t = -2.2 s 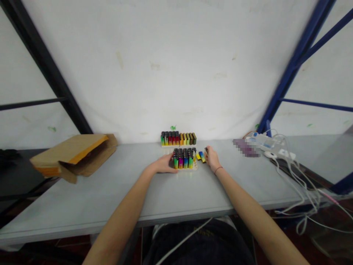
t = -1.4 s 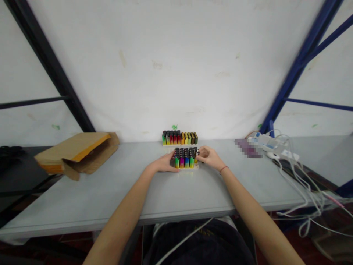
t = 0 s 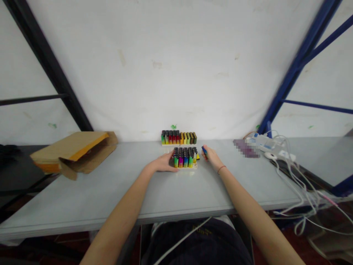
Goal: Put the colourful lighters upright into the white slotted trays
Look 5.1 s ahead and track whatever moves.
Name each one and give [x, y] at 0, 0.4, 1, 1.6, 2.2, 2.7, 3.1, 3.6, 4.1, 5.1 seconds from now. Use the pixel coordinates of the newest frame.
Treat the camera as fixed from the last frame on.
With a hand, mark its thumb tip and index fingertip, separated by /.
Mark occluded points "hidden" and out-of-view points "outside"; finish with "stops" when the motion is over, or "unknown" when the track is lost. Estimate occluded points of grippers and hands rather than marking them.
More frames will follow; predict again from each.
blue and yellow lighter: [205, 152] [206, 152] [208, 152] [207, 153] [209, 153] [204, 153] [199, 153] [192, 157] stops
silver and gold lighter: [198, 156] [198, 156] [198, 156] [198, 156] [198, 156] [198, 156] [198, 156] [197, 156] [197, 155] [201, 149]

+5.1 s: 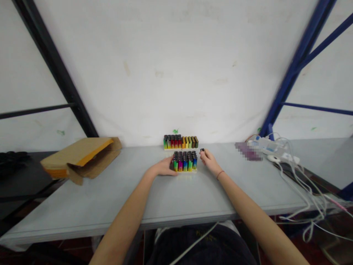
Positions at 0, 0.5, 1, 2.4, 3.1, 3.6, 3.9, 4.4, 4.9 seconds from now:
white slotted tray: [185, 169] [185, 170] [185, 170] [185, 170] [184, 168] [183, 168] [162, 164] [151, 151] [153, 151]
silver and gold lighter: [202, 153] [206, 157] hidden [202, 159] [195, 163] [192, 164] hidden hidden hidden
bunch of rainbow lighters: hidden hidden hidden hidden hidden hidden [161, 155] [150, 145] [152, 144]
left hand: [177, 175]/[178, 158] [177, 175]/[177, 158] [177, 175]/[178, 158] [177, 174]/[179, 159] [175, 173]/[177, 159] [174, 173]/[175, 158] [155, 169]/[155, 158] [145, 155]/[144, 151] unknown

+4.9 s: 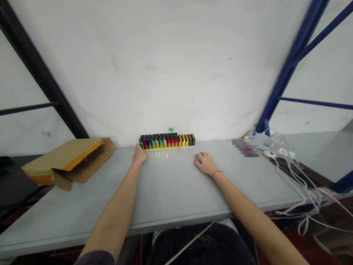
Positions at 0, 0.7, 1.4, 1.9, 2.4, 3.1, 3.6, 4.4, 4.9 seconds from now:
white slotted tray: [148, 150] [151, 150] [151, 150] [151, 150] [151, 150] [150, 158] [166, 178] [218, 165] [216, 156]
bunch of rainbow lighters: [146, 143] [149, 142] [149, 142] [149, 142] [149, 142] [147, 151] [165, 168] [218, 153] [213, 147]
right hand: [195, 161]/[195, 157] [193, 156]/[192, 152] [195, 158]/[194, 154] [195, 158]/[194, 154] [194, 158]/[194, 154] [195, 158]/[194, 154] [175, 184]/[173, 160] [220, 155]/[222, 146] [212, 144]/[212, 148]

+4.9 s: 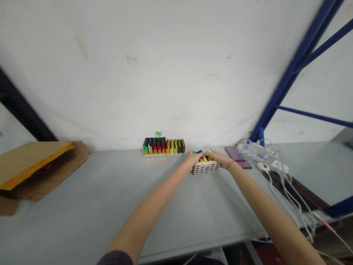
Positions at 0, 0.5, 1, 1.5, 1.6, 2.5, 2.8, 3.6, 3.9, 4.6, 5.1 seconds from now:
bunch of rainbow lighters: [204, 157] [204, 157] [202, 156] [203, 157] [203, 157] [202, 158] [202, 158] [199, 152] [198, 153] [198, 153] [199, 155]
left hand: [204, 153]/[197, 152] [199, 154]/[198, 150] [202, 154]/[203, 150] [201, 154]/[202, 150] [200, 153]/[202, 150] [200, 150]/[202, 150] [198, 153]/[200, 152] [191, 162]/[191, 155] [191, 170]/[193, 159] [199, 170]/[203, 160] [203, 174]/[206, 165]
right hand: [203, 154]/[202, 158] [206, 149]/[204, 155] [205, 152]/[203, 150] [201, 151]/[200, 150] [202, 151]/[201, 150] [204, 152]/[202, 150] [203, 152]/[202, 150] [222, 162]/[220, 161] [209, 159]/[207, 153] [210, 164]/[205, 160] [216, 171]/[210, 166]

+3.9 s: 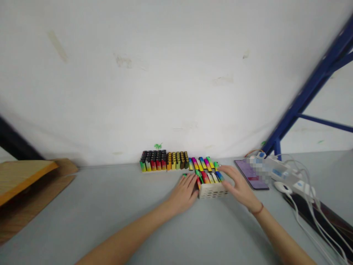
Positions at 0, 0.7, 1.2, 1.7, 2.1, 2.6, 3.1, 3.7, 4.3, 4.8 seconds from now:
white slotted tray: [213, 191] [216, 195] [224, 207] [230, 220] [226, 225] [260, 254] outside outside outside [150, 200]
bunch of rainbow lighters: [205, 170] [205, 170] [207, 173] [207, 175] [208, 176] [207, 177] [209, 178] [209, 176] [207, 180] [210, 192]
left hand: [197, 192]/[199, 177] [207, 193]/[211, 180] [213, 199]/[215, 186] [217, 203]/[222, 197] [219, 219]/[228, 210] [222, 212]/[226, 205] [210, 203]/[207, 185] [215, 191]/[212, 179] [206, 193]/[201, 178] [141, 189]/[142, 179]
right hand: [220, 180]/[216, 172] [222, 189]/[215, 182] [230, 200]/[222, 191] [233, 210]/[226, 202] [230, 215]/[223, 207] [249, 201]/[244, 209] [230, 216]/[228, 207] [222, 194]/[219, 182] [222, 199]/[224, 196] [174, 204]/[174, 188]

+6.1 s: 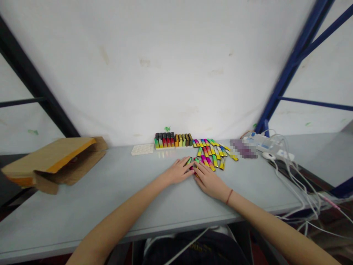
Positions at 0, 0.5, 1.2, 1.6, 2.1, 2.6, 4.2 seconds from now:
magenta and gold lighter: hidden [219, 183] [237, 177] [223, 173] [223, 180] [226, 181] hidden
magenta and gold lighter: hidden [213, 173] [234, 169] [227, 165] [220, 167] [220, 166] hidden
left hand: [193, 172]/[195, 162] [202, 174]/[204, 164] [204, 169]/[202, 160] [216, 173]/[217, 166] [216, 170]/[212, 165] [222, 175]/[221, 171] [208, 163]/[205, 152]
right hand: [196, 178]/[192, 169] [221, 187]/[216, 181] [234, 177]/[235, 173] [222, 175]/[223, 169] [226, 183]/[221, 178] [228, 183]/[227, 181] [218, 149]/[219, 147]

